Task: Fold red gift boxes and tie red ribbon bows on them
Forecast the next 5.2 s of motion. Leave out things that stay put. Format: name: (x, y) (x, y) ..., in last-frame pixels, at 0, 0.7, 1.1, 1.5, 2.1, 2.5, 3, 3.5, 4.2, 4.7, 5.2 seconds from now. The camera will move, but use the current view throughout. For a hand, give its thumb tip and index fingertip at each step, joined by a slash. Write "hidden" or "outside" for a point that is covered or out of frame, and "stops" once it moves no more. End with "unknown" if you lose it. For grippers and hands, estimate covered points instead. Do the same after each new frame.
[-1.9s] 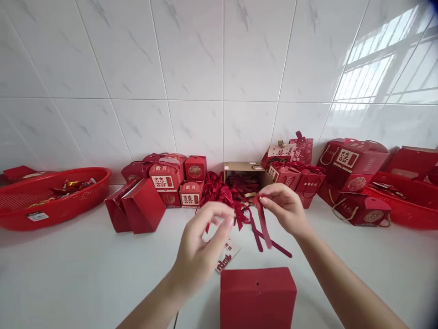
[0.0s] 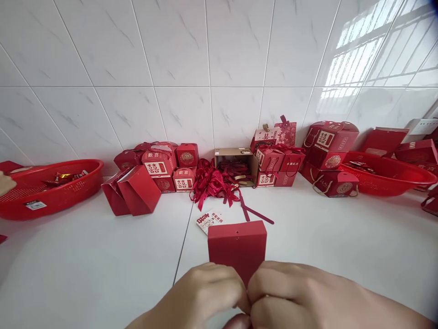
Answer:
flat-sided red gift box: (237, 249) (237, 249) (240, 263) (240, 279) (235, 277) (235, 278) (237, 277) (236, 281) (239, 282) (240, 283) (242, 289)
white illustrated wedding card: (210, 221) (210, 221) (210, 221) (210, 221) (212, 219) (195, 209) (227, 261) (238, 266) (237, 267) (238, 268) (241, 272)
dark red handle strap with gold stud: (240, 323) (250, 300) (241, 261) (248, 276) (243, 269) (243, 268) (239, 282) (241, 271) (234, 272) (233, 273) (237, 273)
right hand: (264, 323)/outside (262, 301)/(255, 305) (246, 260)/(247, 264) (250, 272)/(250, 275) (246, 267)/(246, 270) (247, 266)/(248, 269) (251, 274)/(253, 280) (245, 268)/(247, 271) (243, 265)/(239, 264) (244, 264)/(242, 265) (247, 267)/(244, 267)

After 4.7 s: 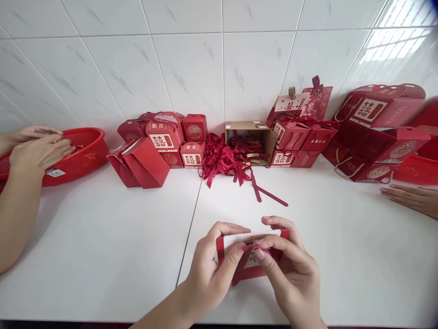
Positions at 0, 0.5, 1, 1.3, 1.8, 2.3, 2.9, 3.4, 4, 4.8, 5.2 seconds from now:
flat-sided red gift box: (249, 260) (252, 267) (255, 269) (263, 257) (257, 255) (268, 255) (271, 252) (265, 250) (260, 253) (259, 255) (254, 246)
white illustrated wedding card: (250, 252) (255, 258) (257, 257) (263, 246) (258, 258) (277, 263) (274, 258) (268, 255) (270, 256) (258, 250) (253, 239)
dark red handle strap with gold stud: (245, 258) (250, 259) (253, 255) (246, 245) (225, 257) (260, 293) (247, 276) (247, 287) (249, 280) (245, 233) (247, 217)
left hand: (241, 242)/(247, 235) (245, 246)/(251, 239) (246, 256)/(250, 240) (237, 247)/(227, 238) (206, 243)/(206, 236) (251, 262)/(290, 268) (259, 260)/(278, 261) (254, 272)/(282, 273) (250, 272)/(278, 270) (247, 241)/(258, 234) (250, 230)/(255, 211)
right hand: (258, 249)/(256, 252) (261, 252)/(259, 254) (265, 246)/(280, 228) (270, 235)/(285, 234) (272, 275)/(292, 277) (278, 284)/(299, 288) (276, 280)/(296, 283) (274, 277)/(293, 279) (270, 269)/(293, 286) (263, 251)/(281, 240) (269, 265)/(263, 228)

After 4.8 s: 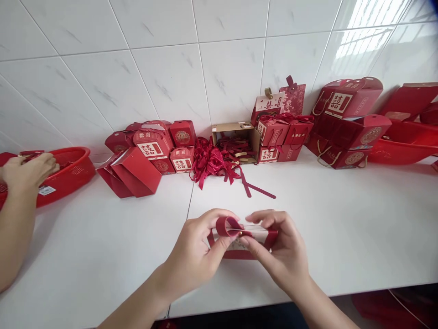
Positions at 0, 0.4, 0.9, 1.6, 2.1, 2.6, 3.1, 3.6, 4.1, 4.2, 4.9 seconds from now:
flat-sided red gift box: (242, 244) (241, 238) (289, 166) (257, 97) (259, 100) stops
white illustrated wedding card: (241, 239) (240, 232) (264, 168) hidden hidden hidden hidden hidden hidden hidden hidden
dark red handle strap with gold stud: (228, 226) (229, 211) (227, 158) hidden hidden hidden hidden hidden hidden hidden hidden
plain dark red handle strap: (261, 191) (261, 191) (261, 191) (261, 191) (261, 191) (261, 191) (255, 193) (259, 190) (279, 180) stops
small red gift box with rounded flaps: (182, 160) (182, 160) (182, 160) (182, 160) (182, 160) (182, 160) (182, 160) (179, 162) (193, 217) (206, 240) (228, 237)
red satin ribbon: hidden hidden hidden hidden hidden hidden hidden hidden (231, 174) (229, 173) (254, 196)
left hand: (230, 232)/(239, 225) (233, 222)/(236, 205) (244, 164)/(237, 147) (245, 197)/(248, 177) (243, 197)/(246, 177) (214, 175)/(212, 163) (166, 166)/(166, 161) (185, 165)/(179, 159) (178, 231)/(185, 216) (180, 260)/(204, 221) (225, 223)/(222, 195)
right hand: (246, 239)/(260, 228) (258, 255)/(251, 221) (298, 180)/(295, 169) (262, 94)/(261, 83) (288, 86)/(282, 71) (256, 201)/(248, 193) (258, 195)/(254, 197) (263, 194)/(258, 195) (229, 184)/(228, 179) (228, 179)/(227, 176) unknown

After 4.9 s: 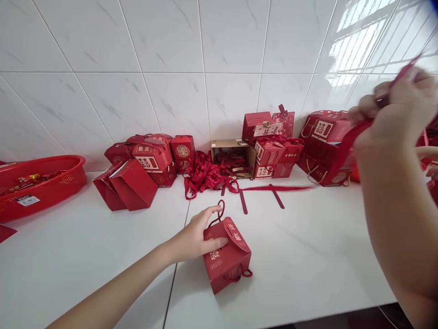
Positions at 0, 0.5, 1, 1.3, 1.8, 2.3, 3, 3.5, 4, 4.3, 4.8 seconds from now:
red satin ribbon: (253, 213) (303, 262) (280, 278) (279, 279) (267, 273) (247, 212) (228, 249) (230, 250) (221, 231) (224, 231) (231, 238)
left hand: (226, 239)/(222, 211) (228, 240)/(233, 227) (229, 236)/(236, 231) (230, 235)/(237, 232) (215, 219)/(216, 227) (215, 254)/(212, 242) (192, 245)/(185, 239) (196, 246)/(187, 237) (176, 239)/(166, 245) (202, 226)/(201, 231) (209, 239)/(192, 255)

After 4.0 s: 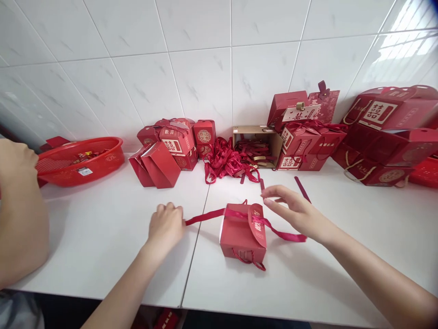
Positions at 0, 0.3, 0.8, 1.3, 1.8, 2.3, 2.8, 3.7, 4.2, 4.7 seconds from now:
red satin ribbon: (240, 215) (244, 215) (250, 223) (251, 220) (251, 218) (253, 220) (258, 217) (252, 184) (258, 183) (251, 222)
left hand: (197, 216)/(188, 220) (222, 207)/(220, 212) (228, 220)/(211, 233) (225, 246)/(230, 235) (201, 222)/(203, 213) (190, 184)/(191, 185) (245, 153)/(250, 154) (250, 179)/(258, 201) (256, 203)/(258, 200) (179, 246)/(182, 249)
right hand: (263, 202)/(259, 201) (264, 221)/(266, 225) (278, 219)/(285, 218) (281, 244)/(269, 241) (302, 214)/(304, 222) (331, 187)/(325, 187) (308, 134)/(302, 141) (285, 186)/(262, 193) (284, 184)/(265, 186) (329, 238)/(322, 236)

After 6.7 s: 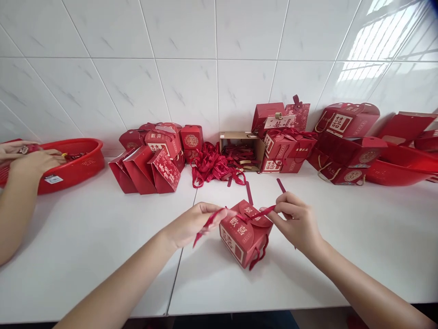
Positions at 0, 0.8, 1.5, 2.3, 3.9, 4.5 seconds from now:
flat-sided red gift box: (268, 113) (268, 113) (268, 113) (268, 113) (268, 101) (270, 98)
small red gift box with rounded flaps: (245, 234) (250, 246) (240, 245) (239, 246) hidden (287, 109)
red satin ribbon: (246, 218) (245, 227) (239, 232) (231, 230) hidden (284, 104)
left hand: (230, 216)/(234, 227) (230, 224)/(236, 229) (217, 217)/(214, 225) (223, 231)/(219, 241) (269, 110)/(270, 99) (276, 138)/(277, 109)
right hand: (267, 209)/(273, 222) (255, 232)/(264, 236) (268, 248)/(275, 248) (237, 233)/(234, 237) unknown

